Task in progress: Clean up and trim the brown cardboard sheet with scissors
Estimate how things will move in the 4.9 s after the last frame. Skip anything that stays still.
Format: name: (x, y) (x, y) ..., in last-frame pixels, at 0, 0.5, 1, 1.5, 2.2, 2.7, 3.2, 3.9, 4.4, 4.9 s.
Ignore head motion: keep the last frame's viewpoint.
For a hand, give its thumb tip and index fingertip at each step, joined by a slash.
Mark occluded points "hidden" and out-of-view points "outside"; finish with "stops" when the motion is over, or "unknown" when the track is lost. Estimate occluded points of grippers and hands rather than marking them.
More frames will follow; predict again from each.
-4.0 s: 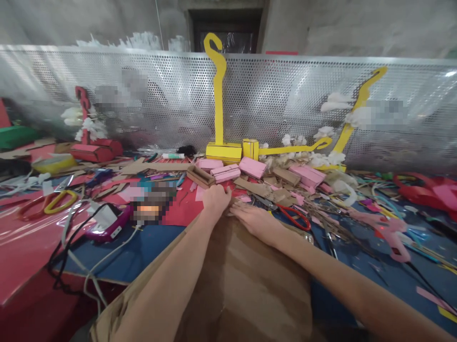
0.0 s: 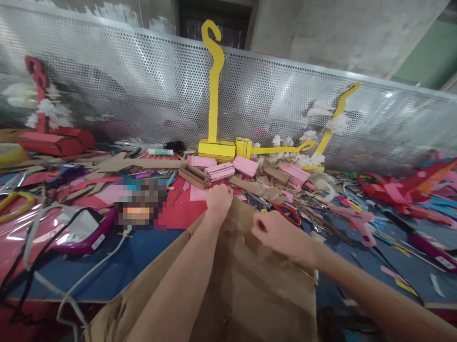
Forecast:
brown cardboard sheet: (232, 280) (230, 279) (231, 281) (233, 281) (228, 278) (230, 278) (231, 278) (230, 276) (231, 272) (230, 271)
small scrap of clear tape: hidden hidden (252, 238) (256, 240) (258, 235) (262, 228) (270, 215) (260, 224) stops
right hand: (258, 229)/(261, 237) (248, 240)/(250, 245) (257, 235)/(265, 240) (289, 192)/(302, 205) (253, 234)/(270, 239) (260, 228)/(276, 238) (284, 205)/(295, 222) (260, 211)/(259, 196) (252, 205)/(250, 208) (252, 204)/(251, 208)

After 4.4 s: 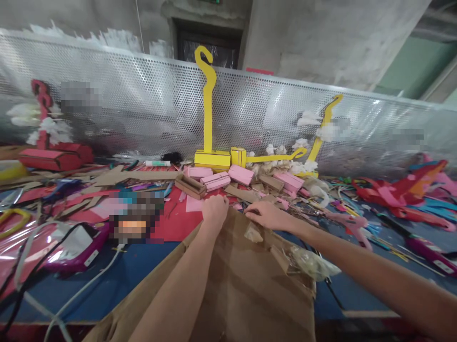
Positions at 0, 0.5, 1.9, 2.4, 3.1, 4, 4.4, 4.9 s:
small scrap of clear tape: (253, 234) (253, 234) (253, 234) (253, 234) (253, 234) (258, 226) (261, 222) (260, 220)
right hand: (247, 214)/(245, 217) (248, 212)/(247, 217) (260, 222)/(262, 226) (286, 233)/(279, 224) (292, 194)/(295, 201) (261, 223)/(265, 227) (262, 222)/(269, 227) (265, 219)/(270, 223)

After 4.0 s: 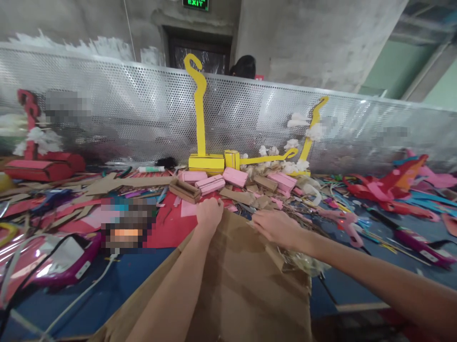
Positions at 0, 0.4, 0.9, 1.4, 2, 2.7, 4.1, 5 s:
small scrap of clear tape: (253, 228) (255, 224) (255, 222) (254, 218) (254, 218) hidden hidden hidden
right hand: (256, 224)/(260, 229) (257, 224)/(264, 228) (260, 221)/(265, 224) (255, 213)/(260, 215) (255, 201)/(252, 198) (253, 219)/(258, 218) (247, 218)/(252, 220) (300, 198)/(298, 199)

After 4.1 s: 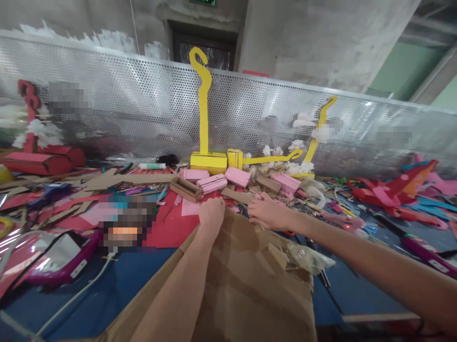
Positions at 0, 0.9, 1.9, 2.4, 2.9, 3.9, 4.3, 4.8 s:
brown cardboard sheet: (227, 285) (229, 289) (227, 289) (224, 291) (223, 288) (230, 295) (231, 293) (225, 293)
long crumpled strip of clear tape: (310, 259) (310, 259) (310, 259) (310, 259) (299, 255) (333, 300) (332, 295) (332, 289)
left hand: (221, 197)/(217, 206) (222, 200)/(216, 205) (220, 197)/(215, 205) (221, 198)/(215, 204) (222, 198)/(215, 205) (230, 202)/(224, 208) stops
right hand: (250, 219)/(254, 221) (307, 200)/(304, 201) (309, 231)/(303, 238) (369, 281)/(350, 262) (298, 258)/(298, 254) (346, 325)/outside unknown

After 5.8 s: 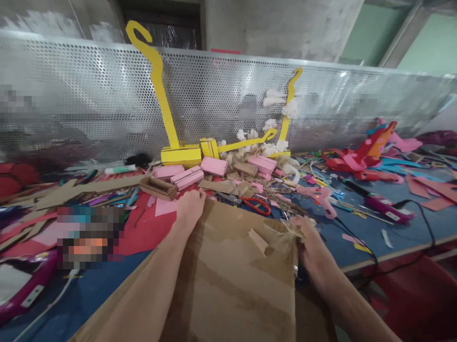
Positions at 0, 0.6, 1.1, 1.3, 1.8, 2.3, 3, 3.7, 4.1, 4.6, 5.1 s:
long crumpled strip of clear tape: (286, 237) (279, 243) (278, 250) (277, 254) (281, 247) (275, 245) (275, 249) (280, 257) (276, 248) (288, 245) (295, 257)
right hand: (290, 217)/(295, 229) (273, 249)/(273, 218) (279, 269)/(275, 245) (276, 262)/(279, 255) (318, 260)/(313, 261) (288, 263)/(270, 259) (275, 259)/(279, 258) (279, 272)/(288, 267) (274, 255)/(289, 263) (282, 253)/(298, 268) (286, 261)/(277, 235)

